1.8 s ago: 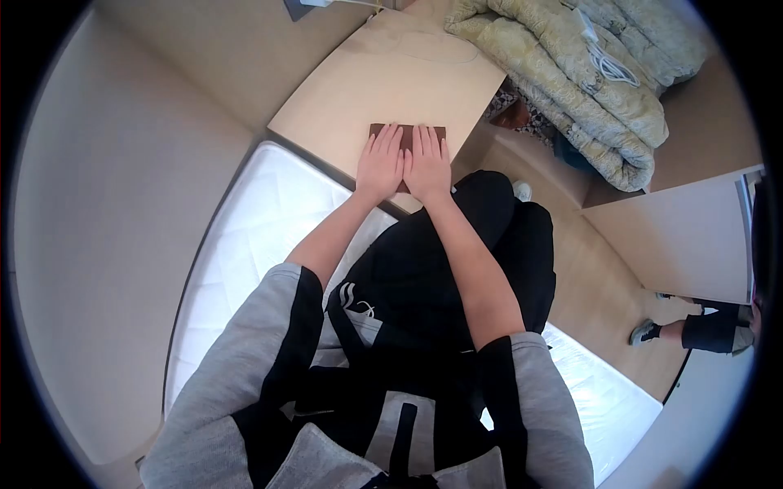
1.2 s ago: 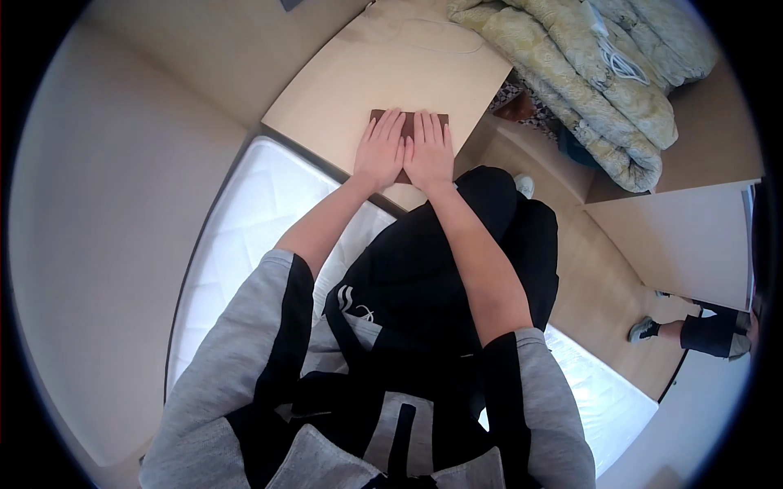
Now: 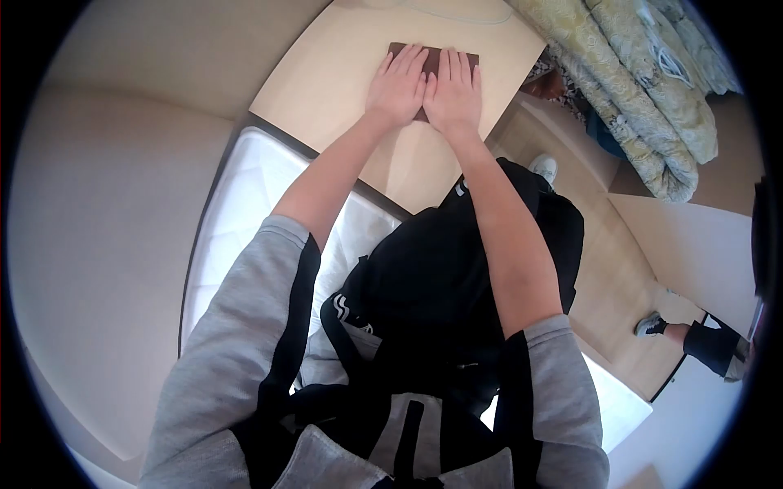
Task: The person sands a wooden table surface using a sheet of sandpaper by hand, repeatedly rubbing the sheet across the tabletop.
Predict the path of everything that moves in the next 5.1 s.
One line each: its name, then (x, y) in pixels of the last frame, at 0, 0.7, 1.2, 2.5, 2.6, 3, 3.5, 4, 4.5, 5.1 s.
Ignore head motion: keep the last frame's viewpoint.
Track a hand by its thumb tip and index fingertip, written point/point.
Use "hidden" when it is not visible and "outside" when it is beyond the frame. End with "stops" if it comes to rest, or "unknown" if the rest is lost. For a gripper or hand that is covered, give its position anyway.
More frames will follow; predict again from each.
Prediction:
reddish-brown sandpaper sheet: (431, 83) (420, 140) (420, 141) (432, 79) (431, 84) (426, 118) (423, 131) (431, 97) (437, 72) (435, 93)
left hand: (422, 77)/(422, 51) (413, 133)/(412, 103) (411, 135)/(412, 104) (424, 70)/(425, 45) (423, 77)/(424, 51) (415, 117)/(417, 86) (414, 130)/(415, 97) (422, 92)/(424, 63) (428, 66)/(428, 40) (425, 91)/(425, 61)
right hand: (431, 77)/(446, 51) (421, 132)/(438, 102) (420, 134)/(436, 103) (434, 72)/(449, 46) (433, 78)/(448, 52) (431, 112)/(444, 84) (428, 125)/(440, 93) (435, 90)/(448, 64) (439, 64)/(457, 41) (436, 87)/(451, 61)

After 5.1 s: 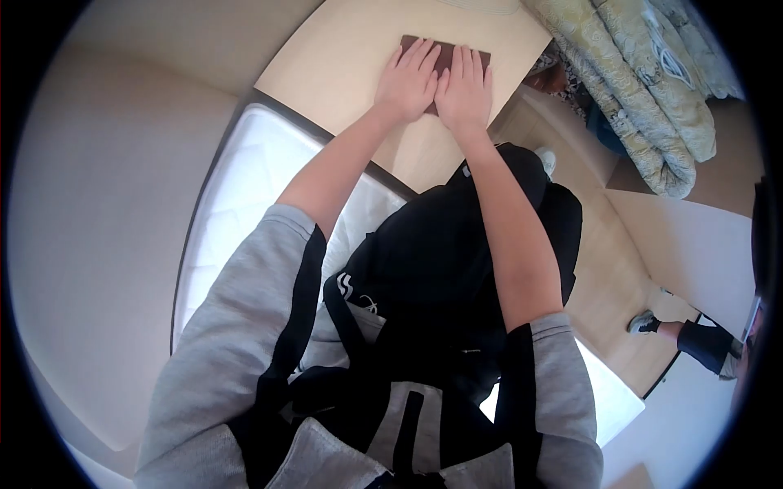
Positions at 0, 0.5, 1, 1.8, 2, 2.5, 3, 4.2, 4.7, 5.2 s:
reddish-brown sandpaper sheet: (443, 77) (433, 118) (438, 112) (446, 75) (449, 66) (446, 66) (441, 102) (448, 78) (452, 64) (445, 87)
left hand: (434, 74)/(435, 46) (425, 117)/(424, 85) (428, 109)/(431, 78) (437, 70)/(440, 44) (439, 62)/(441, 35) (439, 63)/(441, 36) unknown

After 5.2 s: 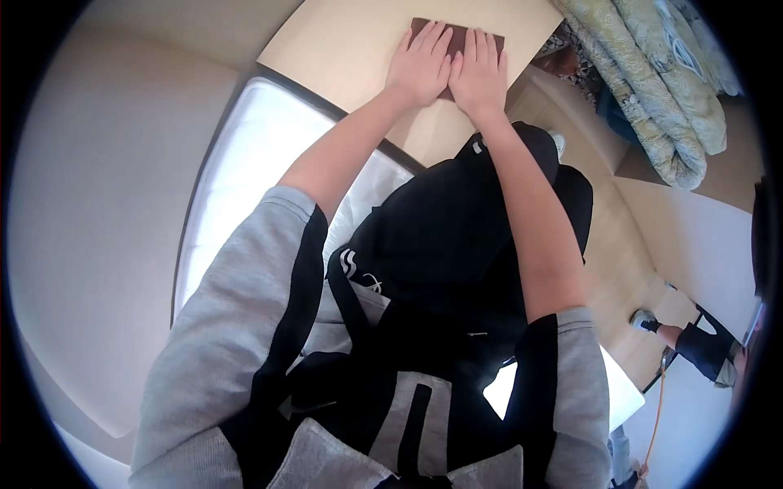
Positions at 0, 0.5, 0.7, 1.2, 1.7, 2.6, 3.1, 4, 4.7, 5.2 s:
reddish-brown sandpaper sheet: (454, 61) (444, 106) (444, 107) (447, 94) (452, 66) (456, 47) (449, 87) (449, 83) (460, 43) (455, 51)
left hand: (448, 59)/(446, 30) (437, 105)/(437, 72) (437, 106)/(436, 74) (439, 90)/(441, 58) (446, 61)/(446, 32) (447, 45)/(444, 17) (444, 84)/(443, 53) (443, 79)/(444, 46) (453, 34)/(450, 7) (447, 46)/(442, 18)
right hand: (457, 55)/(472, 30) (445, 99)/(462, 68) (444, 99)/(462, 68) (448, 87)/(464, 57) (454, 58)/(468, 31) (457, 43)/(473, 19) (452, 80)/(466, 52) (450, 76)/(466, 47) (463, 32)/(478, 11) (458, 43)/(475, 20)

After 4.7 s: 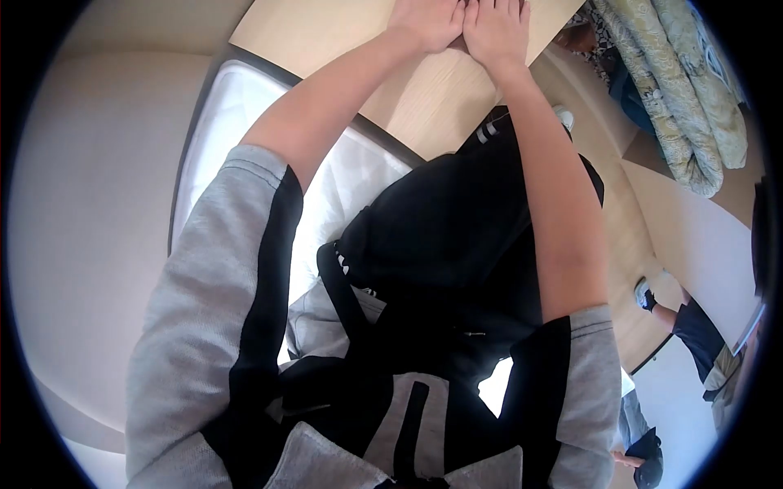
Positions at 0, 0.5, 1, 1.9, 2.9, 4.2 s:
reddish-brown sandpaper sheet: (469, 15) (463, 24) (441, 81) (446, 53) (455, 11) (443, 89)
left hand: (460, 4)/outside (453, 17)/outside (432, 78)/(432, 39) (436, 45)/(441, 9) (449, 1)/outside (436, 84)/(434, 45)
right hand: (473, 2)/outside (466, 14)/outside (442, 72)/(465, 38) (447, 42)/(470, 12) outside (442, 77)/(464, 42)

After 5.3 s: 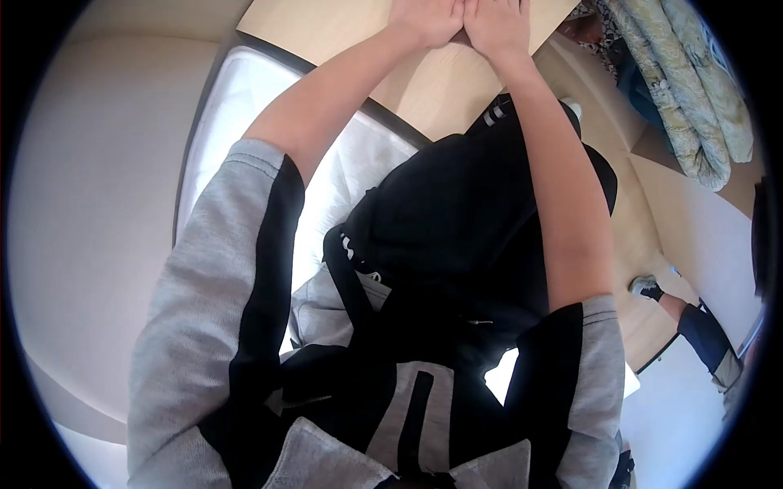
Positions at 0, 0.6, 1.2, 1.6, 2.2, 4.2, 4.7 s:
reddish-brown sandpaper sheet: (466, 11) (458, 34) (453, 57) stops
left hand: outside (453, 31)/outside (513, 332)/(534, 315) outside unknown
right hand: outside (477, 72)/(480, 39) unknown

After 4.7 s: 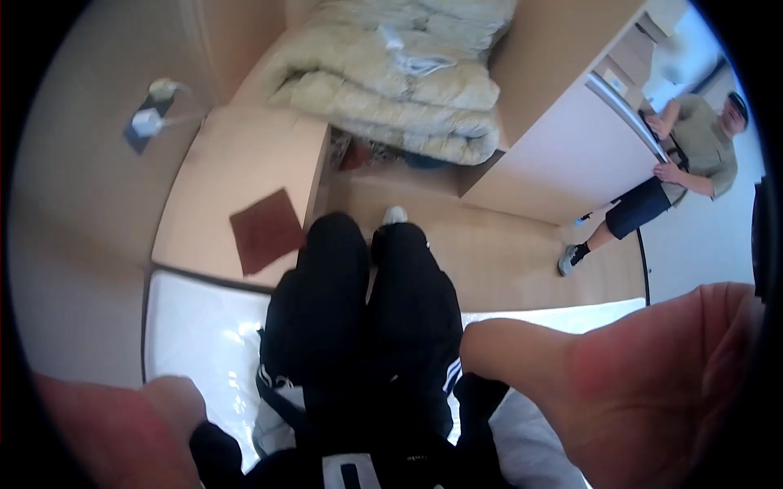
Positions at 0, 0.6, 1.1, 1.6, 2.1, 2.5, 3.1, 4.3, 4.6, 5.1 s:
reddish-brown sandpaper sheet: (267, 231) (267, 231) (267, 231) (267, 231) (263, 227) (256, 208) (262, 232) (253, 200) (253, 205) (263, 242)

